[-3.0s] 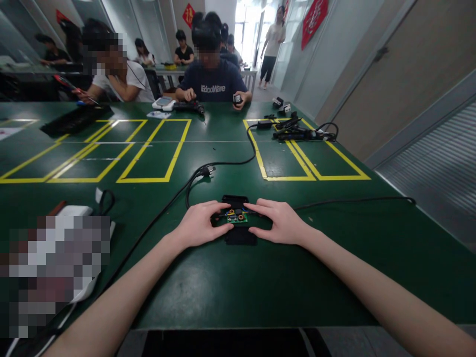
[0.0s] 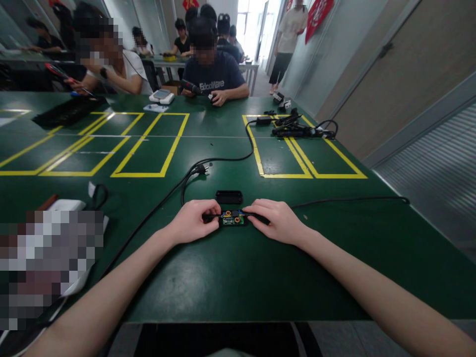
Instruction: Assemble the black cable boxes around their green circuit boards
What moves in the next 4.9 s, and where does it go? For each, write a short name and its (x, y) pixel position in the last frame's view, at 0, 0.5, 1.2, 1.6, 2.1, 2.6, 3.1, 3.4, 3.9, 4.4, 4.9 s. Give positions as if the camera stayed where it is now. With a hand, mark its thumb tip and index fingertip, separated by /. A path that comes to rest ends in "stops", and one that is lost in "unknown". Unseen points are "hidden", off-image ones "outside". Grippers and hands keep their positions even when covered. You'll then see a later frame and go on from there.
black cable box cover shell: (229, 196) (229, 196) (229, 196) (233, 201) (235, 201) (232, 202) (235, 204) (238, 203) (239, 205) (237, 214) (239, 217)
left hand: (215, 220)/(217, 221) (217, 219)/(217, 222) (228, 234)/(217, 225) (224, 224)/(225, 210) (225, 226)/(228, 210) (227, 225)/(230, 212) (229, 228)/(234, 215) (230, 229)/(233, 216) (230, 228)/(230, 218) (226, 228)/(221, 211) (228, 227)/(229, 219)
right hand: (249, 216)/(243, 215) (250, 218)/(246, 222) (248, 217)/(236, 203) (247, 215)/(237, 211) (248, 217)/(234, 211) (248, 218)/(235, 214) (251, 206)/(243, 199) (250, 209)/(246, 200) (249, 211)/(248, 202) (250, 219)/(249, 215) (244, 229)/(235, 215)

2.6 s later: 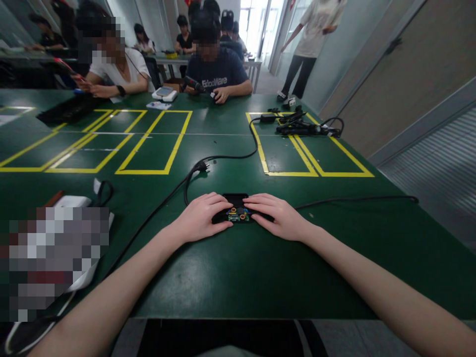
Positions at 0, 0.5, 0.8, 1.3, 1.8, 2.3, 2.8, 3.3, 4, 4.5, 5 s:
black cable box base shell: (239, 220) (243, 223) (244, 224) (244, 224) (243, 226) (243, 222) (243, 226) (246, 228) (247, 230) (251, 228) (260, 203)
black cable box cover shell: (237, 199) (239, 202) (242, 201) (243, 203) (242, 212) (243, 215) (243, 219) (246, 222) (247, 224) (251, 222) (260, 198)
left hand: (231, 223)/(234, 210) (234, 225)/(238, 212) (234, 226)/(237, 213) (234, 226)/(235, 215) (230, 225)/(226, 208) (232, 225)/(234, 216) (232, 226)/(234, 218) (241, 233)/(241, 220) (243, 233)/(240, 222) (242, 228)/(243, 216) (232, 210)/(246, 192)
right hand: (252, 216)/(239, 211) (255, 204)/(247, 196) (254, 206)/(250, 197) (254, 209)/(252, 199) (255, 216)/(254, 212) (249, 226)/(240, 213) (247, 231)/(239, 217) (247, 232)/(239, 222) (245, 235)/(240, 221) (247, 236)/(248, 221) (256, 208)/(264, 205)

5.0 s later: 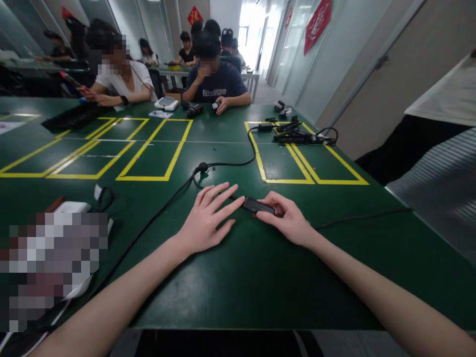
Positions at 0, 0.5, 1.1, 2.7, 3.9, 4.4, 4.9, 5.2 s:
green circuit board with black cable: hidden hidden (343, 180) (341, 182) hidden (280, 200) (242, 240) (241, 236)
black cable box base shell: (258, 210) (364, 154) (343, 181) (342, 186) hidden (281, 205) (244, 247) (237, 243)
black cable box cover shell: (258, 205) (363, 148) (341, 175) (334, 180) hidden (267, 204) (221, 241) (240, 215)
left hand: (231, 217)/(244, 199) (233, 229)/(240, 223) (233, 229)/(240, 223) (233, 229)/(241, 224) (233, 230)/(240, 224) (234, 229)/(240, 223) (245, 256)/(235, 234) (239, 251)/(245, 217)
right hand: (254, 215)/(262, 212) (356, 153)/(375, 157) (334, 179)/(343, 178) (342, 179)/(354, 166) unknown

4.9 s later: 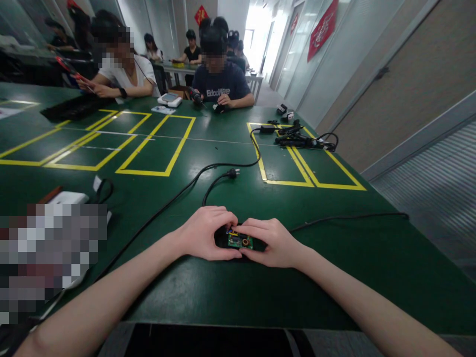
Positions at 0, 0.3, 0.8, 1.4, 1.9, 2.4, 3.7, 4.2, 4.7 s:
green circuit board with black cable: (240, 239) (240, 235) (240, 228) (239, 233) (234, 225) (233, 222) (234, 224) (233, 223) (234, 217)
black cable box base shell: (242, 246) (236, 241) (236, 241) (236, 241) (236, 241) (236, 241) (236, 241) (236, 241) (233, 235)
black cable box cover shell: (222, 236) (241, 212) (234, 210) stops
left hand: (243, 255)/(234, 232) (237, 249)/(244, 216) (236, 243)/(236, 222) (234, 243)/(234, 223) (232, 232)/(232, 221) (231, 229)/(231, 219) (219, 226)/(213, 225) (220, 223)/(221, 213) (221, 219)/(222, 212)
right hand: (241, 248)/(231, 233) (243, 242)/(235, 229) (240, 240)/(234, 218) (260, 234)/(262, 235) (252, 224)/(253, 226) (251, 222)/(251, 226) (252, 224)/(238, 218) (246, 244)/(239, 213) (243, 242)/(243, 232)

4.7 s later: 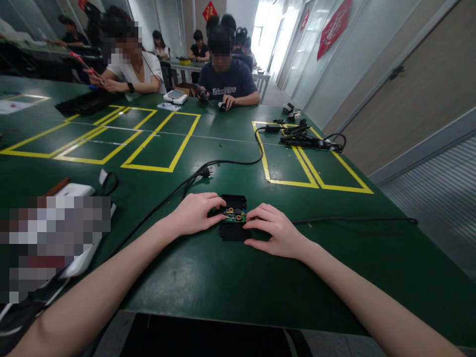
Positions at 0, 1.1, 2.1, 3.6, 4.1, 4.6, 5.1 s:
green circuit board with black cable: (235, 215) (235, 215) (237, 231) (238, 225) stops
left hand: (223, 216)/(223, 209) (222, 210)/(220, 214) (219, 229)/(216, 229) (219, 225)/(216, 228) (222, 224)/(217, 228) (222, 222)/(218, 228) (221, 222)/(221, 228)
right hand: (244, 240)/(244, 231) (252, 221)/(247, 217) (253, 232)/(247, 229) (250, 234)/(247, 225) (249, 233)/(250, 228) stops

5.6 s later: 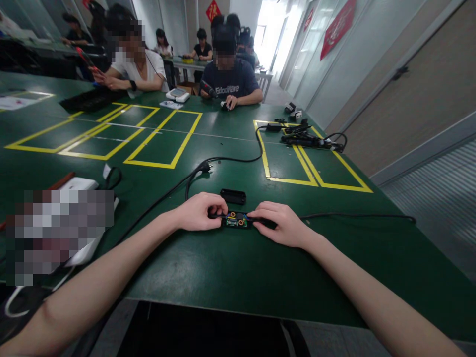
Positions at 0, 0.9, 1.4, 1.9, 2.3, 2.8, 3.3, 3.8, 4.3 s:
black cable box cover shell: (233, 196) (233, 196) (234, 200) (239, 204) (239, 207) (239, 209) (239, 214) stops
left hand: (218, 221)/(224, 219) (225, 211)/(229, 214) (226, 205)/(227, 207) (225, 207)/(233, 206) (225, 208)/(236, 202) (220, 212)/(236, 206) (219, 209)/(234, 210) (223, 217)/(237, 218) (225, 227)/(236, 217)
right hand: (254, 222)/(247, 220) (254, 222)/(255, 227) (252, 212)/(244, 205) (251, 214)/(248, 215) (253, 211)/(252, 209) (253, 213)/(246, 210) (253, 219)/(246, 215) (251, 230)/(244, 220) (246, 227)/(239, 214)

